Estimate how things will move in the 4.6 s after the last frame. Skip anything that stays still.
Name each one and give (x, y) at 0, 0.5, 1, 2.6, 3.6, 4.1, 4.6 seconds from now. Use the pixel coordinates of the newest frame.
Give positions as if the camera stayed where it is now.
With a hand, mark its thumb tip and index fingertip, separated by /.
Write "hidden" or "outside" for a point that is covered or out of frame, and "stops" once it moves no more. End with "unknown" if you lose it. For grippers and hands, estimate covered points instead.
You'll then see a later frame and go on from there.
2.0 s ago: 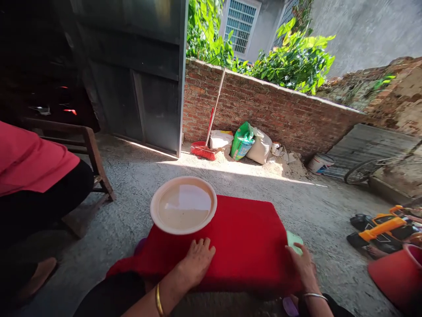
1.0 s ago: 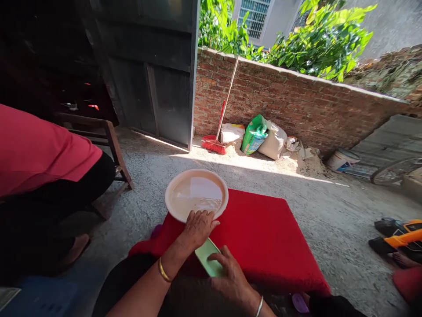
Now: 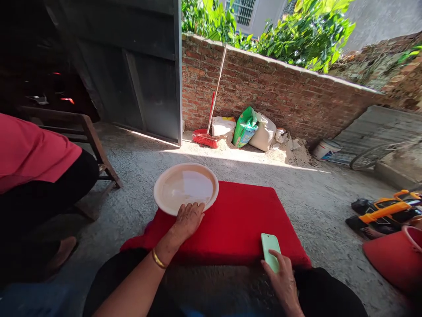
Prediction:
light green scrub brush: (272, 252) (300, 234) (208, 235) hidden (239, 242) (243, 258) (277, 251)
right hand: (263, 261)/(265, 252) (290, 234)/(294, 235) (211, 247)/(208, 236) unknown

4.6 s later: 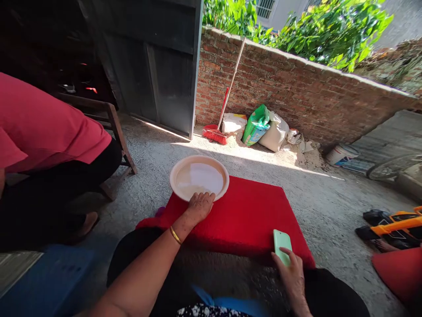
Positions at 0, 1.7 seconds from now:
light green scrub brush: (283, 247) (311, 254)
right hand: (274, 253)/(279, 251) (298, 252)/(310, 251)

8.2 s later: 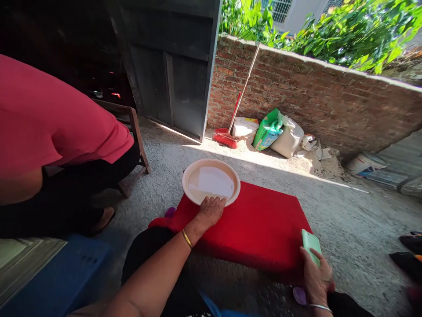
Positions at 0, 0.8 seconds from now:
light green scrub brush: (312, 247) (276, 212)
left hand: (221, 205)/(223, 205) (229, 208)/(226, 201)
right hand: (300, 243)/(303, 245) (269, 212)/(275, 213)

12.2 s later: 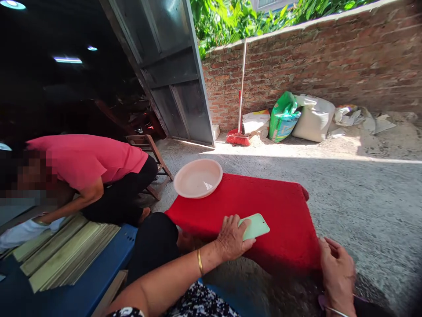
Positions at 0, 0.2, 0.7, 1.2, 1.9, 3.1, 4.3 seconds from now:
light green scrub brush: (253, 227) (275, 259) (268, 247) (286, 236) (262, 234) (253, 230) (262, 233)
left hand: (252, 241)/(247, 222) (268, 274)/(268, 250) (252, 250)/(255, 232) (226, 222)/(227, 210) stops
right hand: (321, 240)/(322, 233) (295, 253)/(293, 238) (270, 260)/(267, 246) (280, 240)/(286, 235) (262, 239)/(264, 231) (254, 237)/(255, 229) (260, 240)/(262, 232)

